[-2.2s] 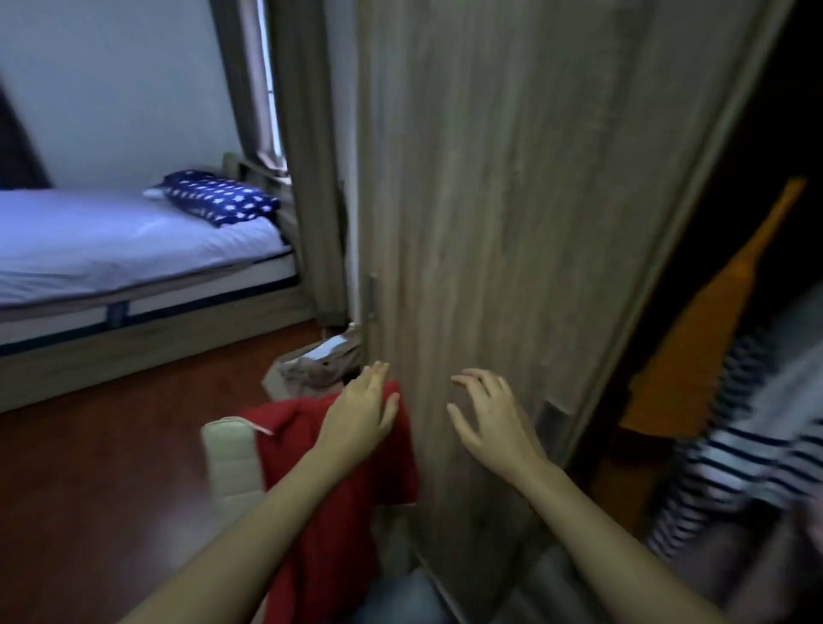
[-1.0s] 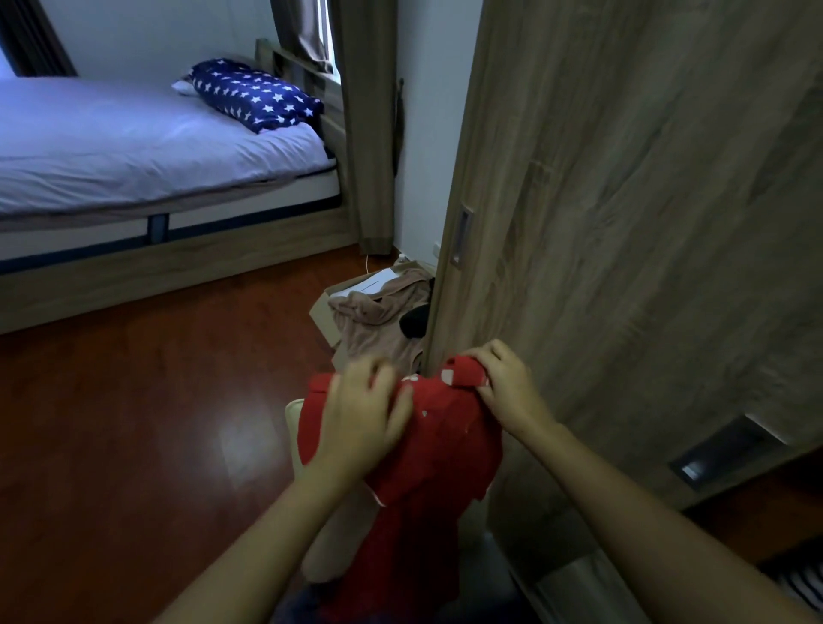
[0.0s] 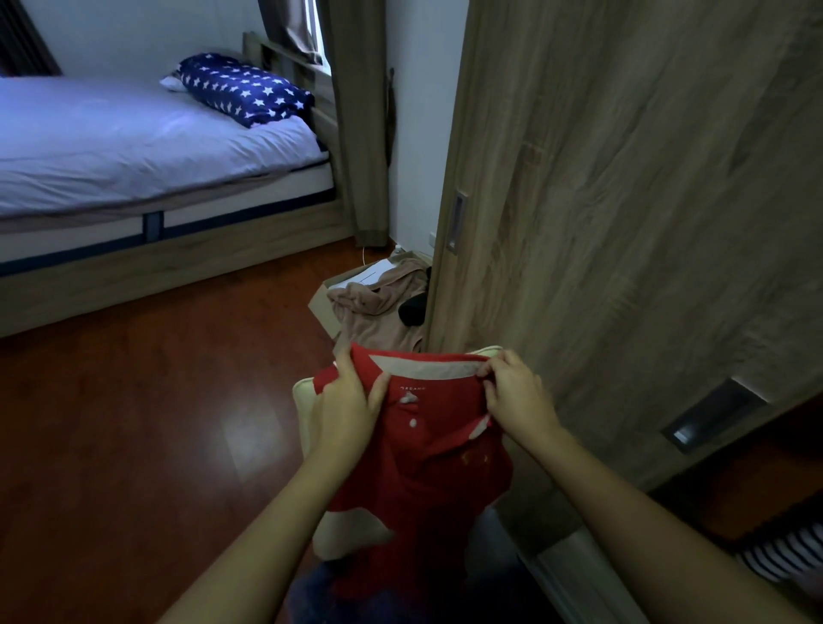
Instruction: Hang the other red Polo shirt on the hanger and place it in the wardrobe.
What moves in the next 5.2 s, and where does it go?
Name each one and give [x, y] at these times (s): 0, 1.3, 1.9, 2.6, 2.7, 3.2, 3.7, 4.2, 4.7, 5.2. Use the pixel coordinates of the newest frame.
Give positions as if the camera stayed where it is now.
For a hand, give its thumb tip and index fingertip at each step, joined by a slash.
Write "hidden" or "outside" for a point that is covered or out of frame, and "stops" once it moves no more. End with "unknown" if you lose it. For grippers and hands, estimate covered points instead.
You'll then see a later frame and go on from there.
red polo shirt with white trim: [414, 463] outside hidden hidden hidden hidden outside outside hidden hidden
left hand: [386, 363]/[343, 342] outside unknown

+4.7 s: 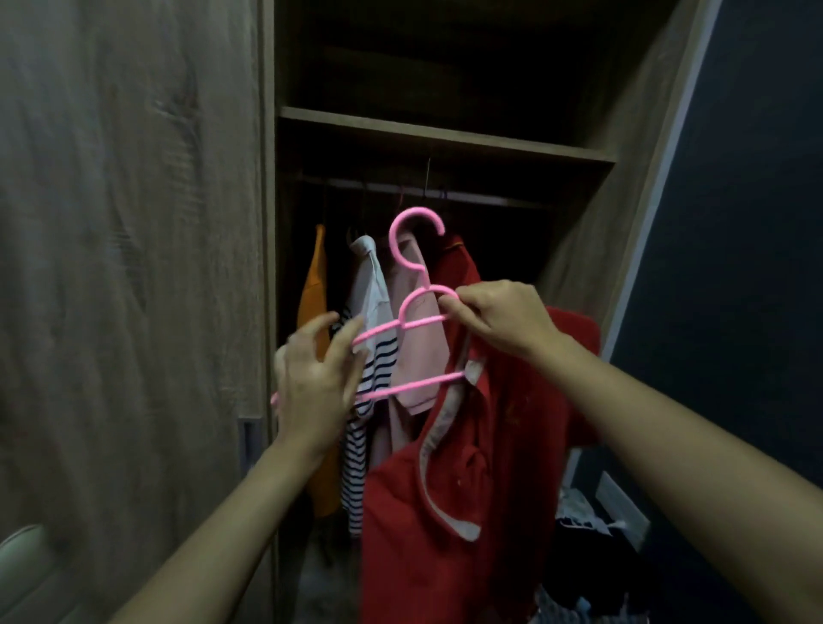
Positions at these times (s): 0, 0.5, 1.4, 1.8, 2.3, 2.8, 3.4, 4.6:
red polo shirt with white trim: [482, 482] [488, 482] [475, 467] [478, 460] [449, 425] [439, 430] [467, 442] [493, 445]
pink plastic hanger: [422, 335] [481, 330] [492, 316] [489, 304] [435, 272] [453, 283] [494, 262] [523, 296]
left hand: [362, 354]/[355, 328] [381, 440]/[388, 394] [451, 374]/[442, 336] [407, 315]/[394, 313] [350, 287]/[366, 272] [372, 289]/[379, 276] [321, 365]/[312, 342] [494, 340]/[477, 342]
right hand: [444, 299]/[463, 316] [514, 297]/[526, 312] [515, 294]/[522, 317] [529, 298]/[511, 282] [591, 310]/[580, 315] [559, 296]/[546, 286] [554, 274]/[564, 283] [514, 283]/[507, 318]

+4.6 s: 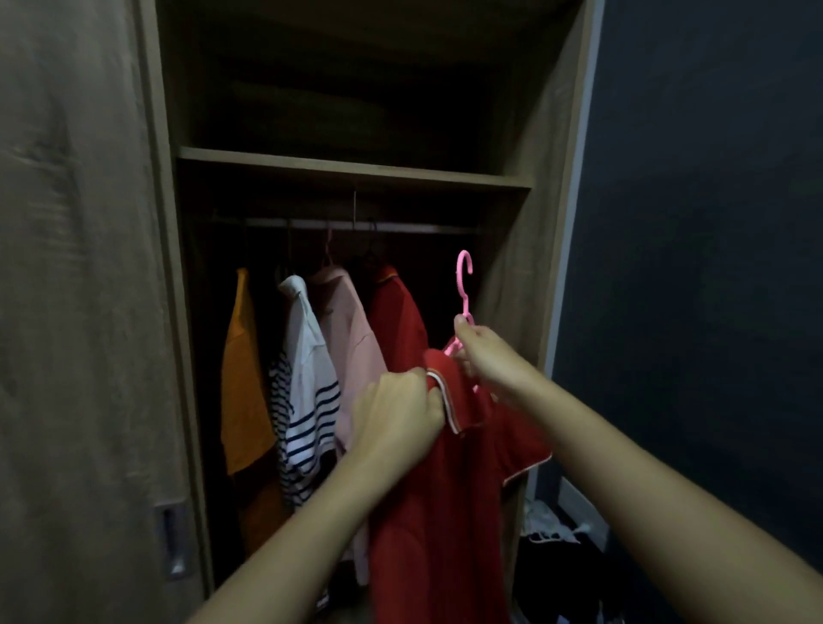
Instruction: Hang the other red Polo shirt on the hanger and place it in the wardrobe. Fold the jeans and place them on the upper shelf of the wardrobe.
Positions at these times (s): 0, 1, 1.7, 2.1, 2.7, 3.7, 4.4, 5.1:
red polo shirt with white trim: [450, 495] [484, 324] [467, 317] [520, 376] stops
pink plastic hanger: [462, 328] [454, 254] [436, 250] [443, 248] stops
blue jeans: hidden hidden hidden hidden outside outside outside [341, 568]
left hand: [438, 380]/[420, 383] [407, 302]/[400, 291] [414, 298]/[404, 269] [392, 310]/[377, 289] outside unknown
right hand: [451, 315]/[449, 352] [458, 270]/[462, 264] [435, 273]/[433, 268] [418, 285]/[414, 267] outside outside outside [319, 311]/[325, 315]

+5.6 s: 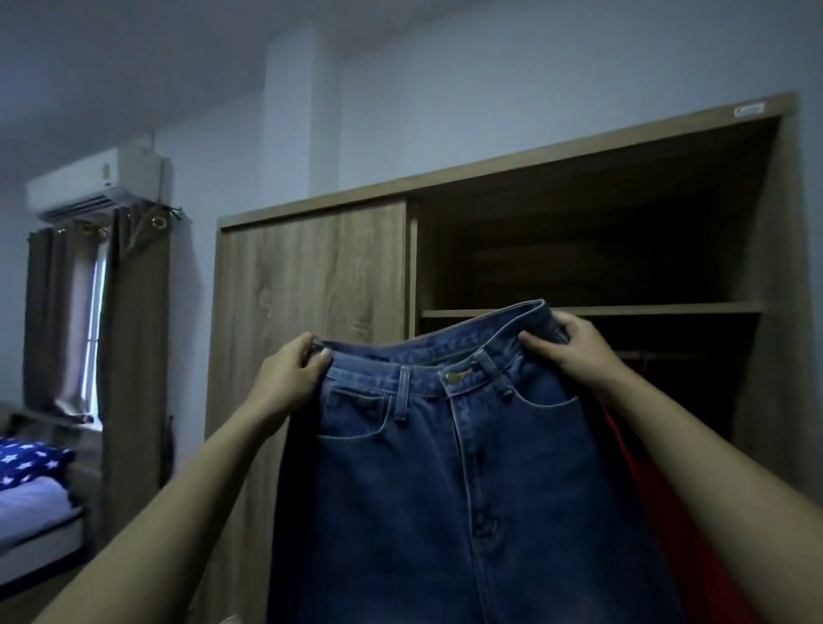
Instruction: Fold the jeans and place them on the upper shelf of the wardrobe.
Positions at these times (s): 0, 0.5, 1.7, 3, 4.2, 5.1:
blue jeans: [469, 489] [428, 511] [380, 553] [353, 589] [339, 615] [281, 613]
left hand: [329, 352]/[326, 362] [357, 302]/[374, 321] [337, 289]/[315, 303] [292, 487]/[297, 492] [286, 429]/[281, 402] [196, 413]/[227, 435]
right hand: [521, 334]/[522, 326] [487, 325]/[473, 348] [417, 379]/[430, 357] [395, 478]/[396, 463] [433, 409]/[422, 403] [370, 466]/[365, 468]

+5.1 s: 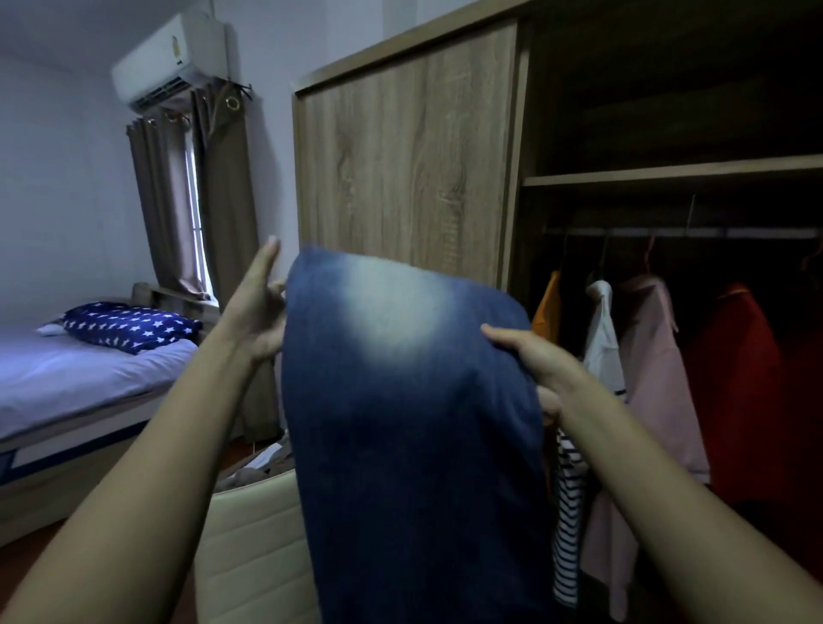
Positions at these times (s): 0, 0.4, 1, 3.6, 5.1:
blue jeans: [418, 444] [410, 451] [398, 463] [426, 499] [417, 406]

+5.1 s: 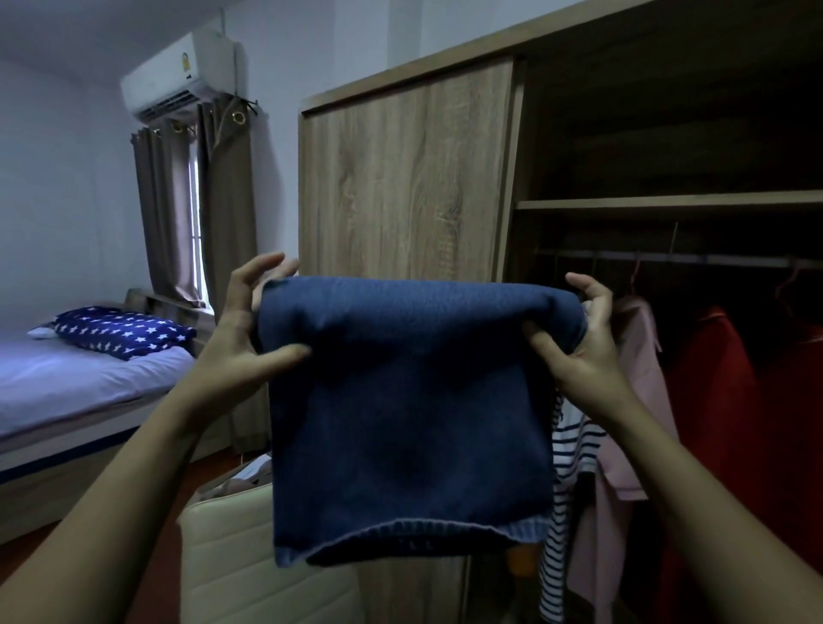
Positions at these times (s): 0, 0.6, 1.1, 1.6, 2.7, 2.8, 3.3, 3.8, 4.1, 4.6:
blue jeans: [411, 412] [421, 462] [369, 468] [394, 467] [716, 199] [743, 171] [770, 186] [786, 150] [821, 161] outside
left hand: [320, 358]/[290, 254] [328, 326]/[308, 308] [327, 336]/[313, 346] [337, 456]/[328, 447] [653, 176]/[632, 166] [678, 147]/[659, 148] [727, 153]/[701, 134] [683, 171]/[713, 131] [735, 175]/[769, 128] [781, 196]/[786, 133]
right hand: [527, 331]/[564, 275] [508, 319]/[508, 318] [453, 462]/[461, 429] [456, 447]/[471, 416] [802, 176]/outside outside outside outside outside outside

